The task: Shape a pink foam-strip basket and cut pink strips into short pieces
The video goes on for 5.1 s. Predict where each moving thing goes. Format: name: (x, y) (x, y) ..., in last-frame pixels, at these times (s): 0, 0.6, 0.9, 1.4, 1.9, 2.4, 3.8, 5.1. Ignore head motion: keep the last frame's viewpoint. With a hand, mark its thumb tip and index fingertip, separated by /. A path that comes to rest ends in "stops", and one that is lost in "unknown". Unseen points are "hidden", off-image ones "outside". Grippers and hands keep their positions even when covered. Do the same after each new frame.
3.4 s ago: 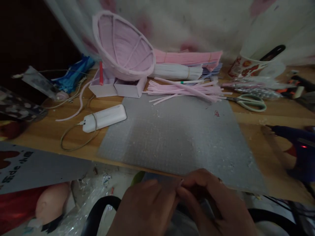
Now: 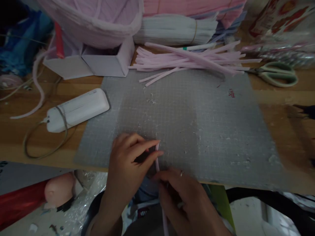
long pale pink fuzzy strip: (161, 193) (156, 199) (156, 207) (161, 219) (163, 218) (159, 219) (153, 192) (154, 181)
left hand: (158, 148)/(160, 142) (161, 149)/(157, 144) (162, 150)/(159, 146) (153, 161)/(161, 147) (152, 163)/(161, 147) (155, 165)/(161, 147) (153, 165)/(162, 148) (152, 165)/(164, 153)
right hand: (162, 185)/(148, 183) (157, 190)/(147, 188) (157, 197)/(149, 193) (163, 203)/(154, 205) (165, 204)/(158, 206) (162, 206)/(154, 210) (154, 204)/(143, 207) (157, 206)/(145, 207)

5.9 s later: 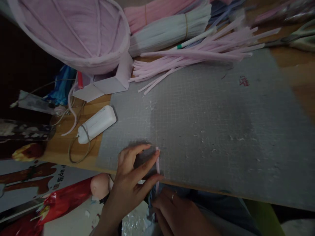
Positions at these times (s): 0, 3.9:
long pale pink fuzzy strip: (157, 184) (158, 190)
left hand: (158, 170)/(161, 152) (150, 164)/(160, 153)
right hand: (164, 207)/(154, 210) (165, 212)/(156, 219)

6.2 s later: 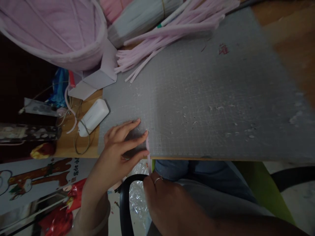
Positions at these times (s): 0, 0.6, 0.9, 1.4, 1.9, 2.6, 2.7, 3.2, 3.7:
long pale pink fuzzy strip: (150, 168) (149, 165) (150, 178) (151, 185) (155, 192) (156, 210) (154, 222) (170, 234) hidden
left hand: (146, 149)/(150, 136) (146, 149)/(150, 136) (146, 148)/(149, 133) (144, 148)/(142, 135) (147, 149)/(148, 144) (140, 155)/(141, 157) (129, 161)/(133, 166) (136, 179)/(154, 194) (174, 191)/(194, 197)
right hand: (153, 187)/(147, 193) (156, 188)/(147, 187) (146, 188)/(146, 170) (141, 163)/(138, 171) (142, 166)/(139, 166) (135, 173)/(131, 166) (128, 183)/(123, 172) (144, 204)/(126, 197) unknown

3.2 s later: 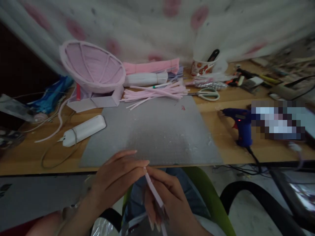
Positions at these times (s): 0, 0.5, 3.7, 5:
long pale pink fuzzy strip: (157, 195) (192, 207) (163, 197) (194, 180)
left hand: (133, 171)/(149, 172) (159, 174)/(169, 170) (163, 157)/(170, 168) (187, 187)/(193, 183)
right hand: (145, 174)/(127, 181) (173, 165)/(157, 179) unknown

